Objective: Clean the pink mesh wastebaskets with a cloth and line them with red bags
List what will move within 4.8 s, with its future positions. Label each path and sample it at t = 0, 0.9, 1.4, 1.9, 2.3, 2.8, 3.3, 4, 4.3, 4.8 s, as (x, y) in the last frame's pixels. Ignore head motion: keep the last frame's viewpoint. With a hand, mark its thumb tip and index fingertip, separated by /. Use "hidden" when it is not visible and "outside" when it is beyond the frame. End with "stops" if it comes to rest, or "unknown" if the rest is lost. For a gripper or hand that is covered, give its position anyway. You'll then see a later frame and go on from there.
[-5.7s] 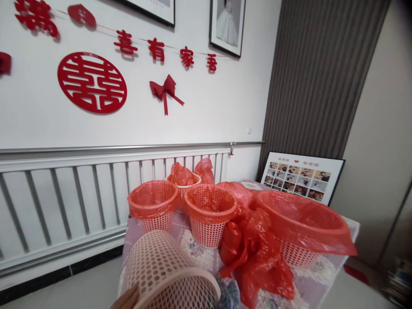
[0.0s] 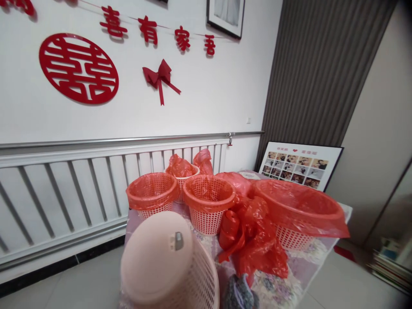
pale pink mesh wastebasket: (169, 266) (178, 264) (163, 265) (154, 266) (160, 267) (156, 269) (160, 268) stops
blue-gray cleaning cloth: (239, 294) (239, 294) (243, 290) (204, 244) (211, 275) (195, 246) (210, 280) (207, 262) (211, 269) (206, 229)

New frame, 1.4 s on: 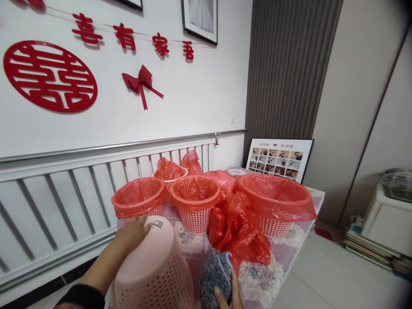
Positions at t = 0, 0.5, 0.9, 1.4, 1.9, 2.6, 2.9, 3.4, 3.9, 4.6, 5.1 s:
pale pink mesh wastebasket: (153, 269) (144, 271) (151, 271) (147, 273) (150, 273) (152, 273) (151, 271) (152, 274) (154, 272) (145, 273) (151, 272)
blue-gray cleaning cloth: (216, 276) (178, 240) (195, 269) (172, 244) (194, 275) (189, 257) (194, 264) (180, 226) (188, 253) (180, 240) (196, 265)
left hand: (151, 221)/(148, 217) (161, 217)/(159, 222) (160, 217)/(159, 221) (160, 217)/(158, 223) (160, 217)/(159, 222) (160, 217)/(159, 221) (161, 219)/(159, 224) (164, 222)/(163, 227) stops
right hand: (216, 278)/(227, 262) (167, 260)/(174, 235) (185, 283)/(188, 272) (155, 282)/(165, 253) (184, 296)/(186, 278) (183, 256)/(183, 250) (185, 278)/(187, 267) (174, 237)/(174, 223) (180, 249)/(178, 249) (170, 269)/(178, 246) (186, 276)/(188, 266)

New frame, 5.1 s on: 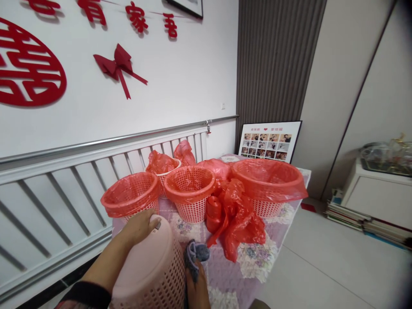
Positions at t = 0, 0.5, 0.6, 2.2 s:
blue-gray cleaning cloth: (195, 259) (186, 256) (194, 264) (201, 262)
left hand: (159, 218)/(155, 223) (159, 218)/(156, 223) (158, 218)/(155, 223) (169, 222)/(167, 224)
right hand: (186, 268)/(188, 257) (175, 277)/(184, 255) (186, 279)/(191, 261) (196, 275)/(197, 258)

